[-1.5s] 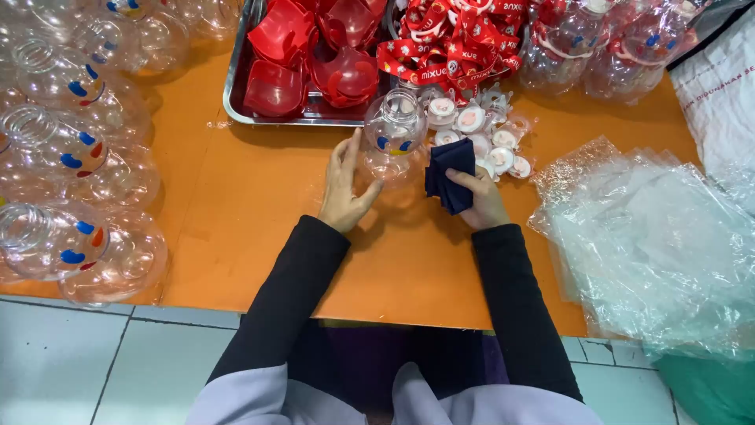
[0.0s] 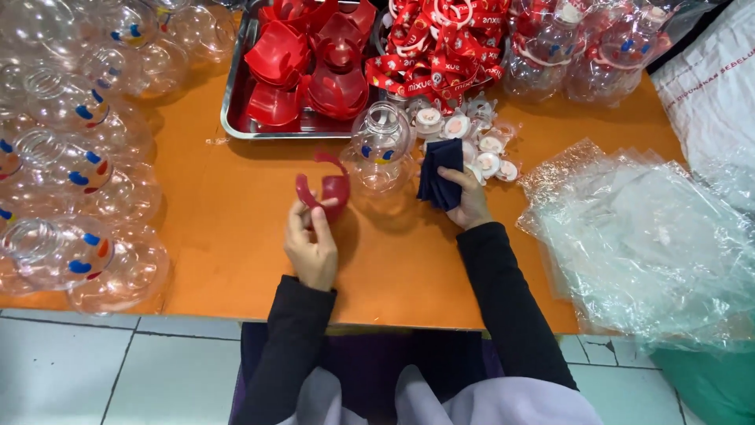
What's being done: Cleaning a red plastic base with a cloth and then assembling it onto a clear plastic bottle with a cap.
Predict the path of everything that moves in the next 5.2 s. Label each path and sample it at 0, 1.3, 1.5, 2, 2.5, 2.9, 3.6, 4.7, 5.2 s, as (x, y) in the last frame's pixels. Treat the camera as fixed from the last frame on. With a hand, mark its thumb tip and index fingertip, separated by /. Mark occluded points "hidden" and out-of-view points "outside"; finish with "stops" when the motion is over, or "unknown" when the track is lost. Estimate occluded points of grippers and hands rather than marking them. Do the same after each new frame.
red plastic base with curved prongs: (327, 192) (368, 224) (360, 240) (365, 251) (372, 260) (373, 253) (366, 253) (343, 233) (342, 231)
folded navy cloth: (441, 172) (354, 242) (367, 218) (378, 226) (381, 228) (448, 208) (376, 217) (363, 225) (371, 229)
left hand: (317, 210)/(313, 192) (332, 222)/(351, 224) (330, 227)/(346, 223) (328, 225)/(350, 249) (340, 232)/(356, 261) (336, 236)/(353, 262) (336, 232)/(353, 254) (308, 217)/(333, 229) (306, 204)/(328, 225)
right hand: (433, 168)/(433, 154) (343, 270)/(329, 242) (371, 232)/(354, 210) (379, 248)/(365, 219) (390, 238)/(369, 223) (463, 205)/(451, 190) (378, 226)/(361, 202) (350, 248)/(339, 221) (358, 256)/(345, 229)

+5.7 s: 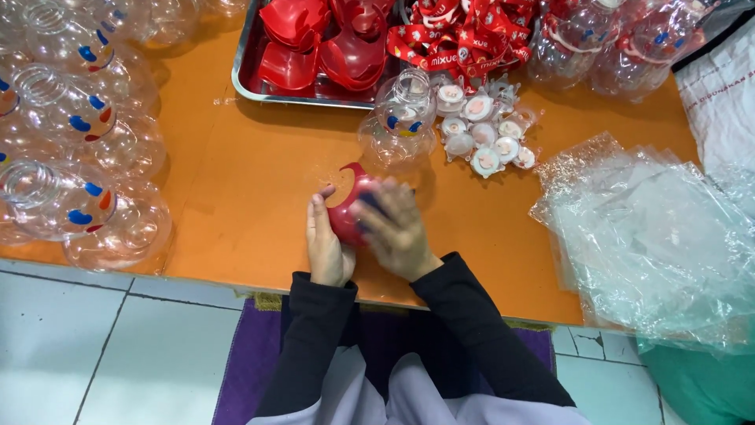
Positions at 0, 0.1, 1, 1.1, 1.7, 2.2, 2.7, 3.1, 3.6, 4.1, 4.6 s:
red plastic base with curved prongs: (352, 214) (356, 214) (355, 211) (350, 206) (361, 196) (364, 210) (359, 214) (376, 204) (367, 220) (373, 238) (384, 239)
folded navy cloth: (375, 208) (385, 201) (380, 200) (370, 207) (367, 221) (393, 196) (376, 214) (371, 228) (387, 228) (392, 213) (431, 201)
left hand: (311, 197)/(330, 189) (315, 197)/(334, 191) (316, 199)/(329, 194) (313, 202)/(326, 195) (319, 200)/(323, 186) (334, 205)/(336, 190) (341, 211)/(344, 197) (339, 217)/(344, 207) (354, 233)/(362, 228) (369, 243)/(374, 246) (365, 240)/(373, 240)
right hand: (360, 236)/(349, 207) (377, 224)/(365, 194) (375, 220)/(361, 190) (355, 238)/(342, 212) (344, 248)/(329, 231) (388, 215)/(376, 185) (363, 231)/(355, 206) (345, 244)/(337, 222) (370, 252)/(362, 215) (390, 217)/(368, 195) (437, 164)/(410, 155)

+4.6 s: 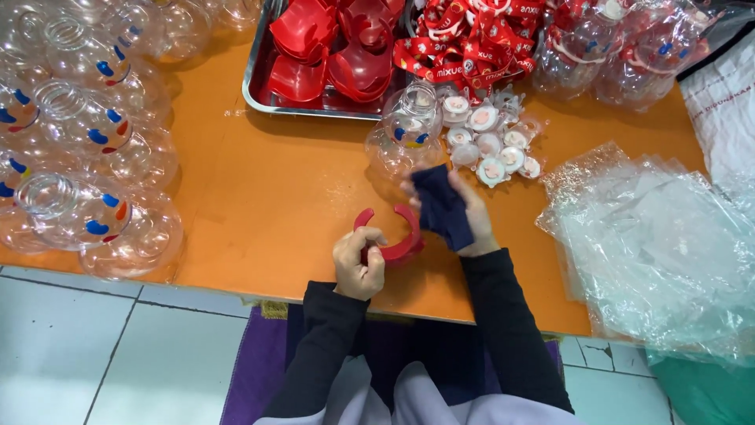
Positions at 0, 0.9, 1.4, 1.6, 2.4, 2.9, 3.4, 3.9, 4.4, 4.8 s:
red plastic base with curved prongs: (394, 244) (370, 203) (390, 207) stops
folded navy cloth: (441, 207) (421, 223) (439, 197) (415, 209) (427, 196) (444, 202) (418, 202) (423, 195) (424, 196) (416, 210)
left hand: (375, 245)/(384, 246) (401, 215)/(341, 170) (418, 227)/(370, 174) (411, 231)/(387, 180) (414, 229)/(371, 177) (418, 229)/(374, 177) (407, 229)/(375, 176) (412, 229)/(375, 176) (413, 230)/(376, 178) (406, 230)/(377, 179)
right hand: (447, 170)/(420, 162) (406, 202)/(392, 192) (444, 184)/(428, 172) (405, 215)/(399, 185) (428, 195)/(418, 168) (458, 204)/(458, 174) (417, 213)/(404, 180) (424, 204)/(414, 171) (424, 204)/(417, 173) (408, 217)/(399, 186)

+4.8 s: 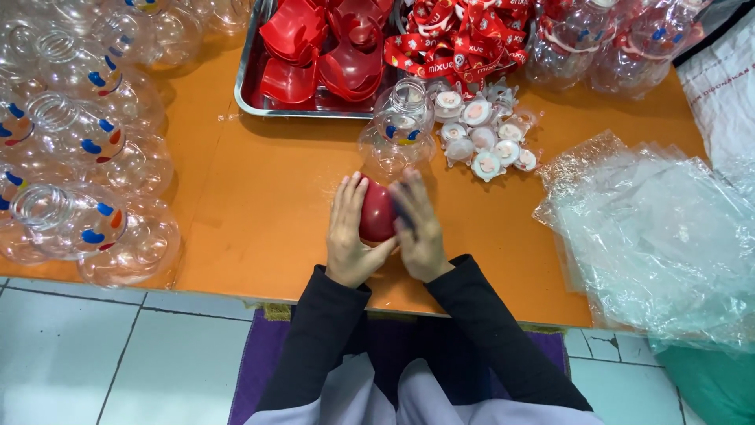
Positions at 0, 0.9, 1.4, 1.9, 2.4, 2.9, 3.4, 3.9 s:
red plastic base with curved prongs: (379, 213) (377, 217) (386, 203) (404, 204) (387, 221) (385, 222) (400, 214) (386, 222)
folded navy cloth: (406, 209) (391, 221) (420, 226) (401, 229) (427, 208) stops
left hand: (398, 229)/(366, 180) (391, 227)/(378, 186) (406, 234)/(358, 172) (406, 234)/(384, 191) (405, 241)/(381, 193) (406, 238)/(380, 190) (417, 243)/(385, 188) (405, 233)/(381, 188)
right hand: (399, 216)/(388, 186) (372, 231)/(370, 202) (415, 208)/(413, 178) (363, 247)/(362, 208) (387, 216)/(381, 181) (384, 185)/(384, 152) (424, 177)/(404, 154) (388, 219)/(377, 188)

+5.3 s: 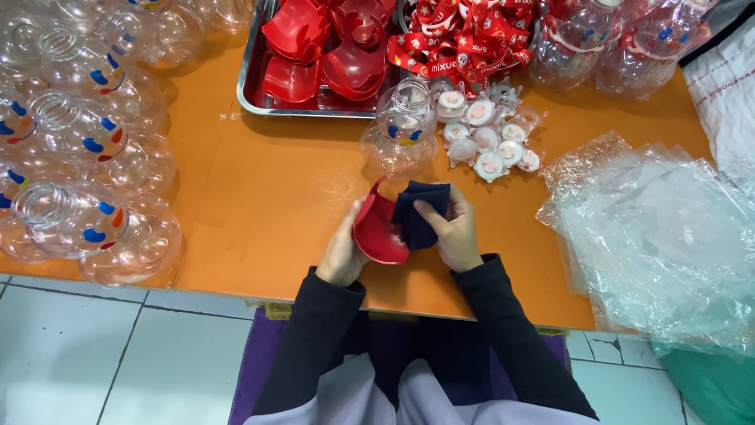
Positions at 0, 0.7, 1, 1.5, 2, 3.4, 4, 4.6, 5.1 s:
red plastic base with curved prongs: (377, 229) (379, 226) (373, 214) (377, 215) (376, 211) (367, 215) (365, 215) (354, 223) (354, 226)
folded navy cloth: (422, 213) (406, 208) (361, 236) (371, 229) (372, 227) (368, 236) (369, 235) (378, 224) (375, 228)
left hand: (361, 200)/(379, 200) (356, 206)/(376, 191) (338, 211)/(359, 203) (334, 193)/(364, 182) (326, 193)/(359, 183) (324, 191)/(343, 197) stops
right hand: (417, 202)/(425, 193) (408, 214)/(405, 197) (354, 282)/(339, 233) (346, 271)/(340, 231) (352, 259)/(342, 229) (358, 259)/(351, 241) (359, 256)/(348, 242) (368, 254)/(354, 226) (378, 252)/(357, 226)

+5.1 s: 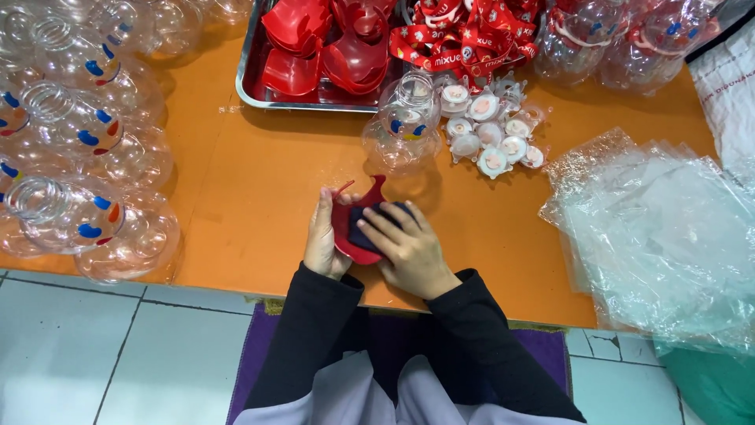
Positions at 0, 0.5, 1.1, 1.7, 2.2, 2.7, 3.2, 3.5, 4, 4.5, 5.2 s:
red plastic base with curved prongs: (355, 222) (376, 208) (364, 208) (364, 211) (363, 213) (372, 214) (366, 220) (363, 212) (366, 212) (373, 215) (379, 208)
folded navy cloth: (377, 224) (389, 212) (379, 218) (388, 211) (406, 200) (416, 193) (370, 188) (372, 198) (385, 214) (420, 228) (408, 189)
left hand: (323, 190)/(338, 192) (398, 235)/(363, 171) (341, 207)/(341, 168) (342, 202)/(349, 175) (338, 198)/(341, 171) (355, 202)/(351, 172) (345, 203)/(350, 173) (346, 201)/(346, 168) (339, 201)/(349, 171) (334, 203)/(348, 176) (375, 211)/(367, 183)
right hand: (379, 249)/(359, 223) (379, 237)/(374, 230) (389, 246)/(354, 221) (395, 239)/(366, 208) (403, 223)/(387, 189) (430, 211)/(425, 170) (372, 222)/(348, 187) (370, 224)/(357, 183) (359, 256)/(355, 207) (395, 241)/(390, 227) (400, 226)/(392, 201)

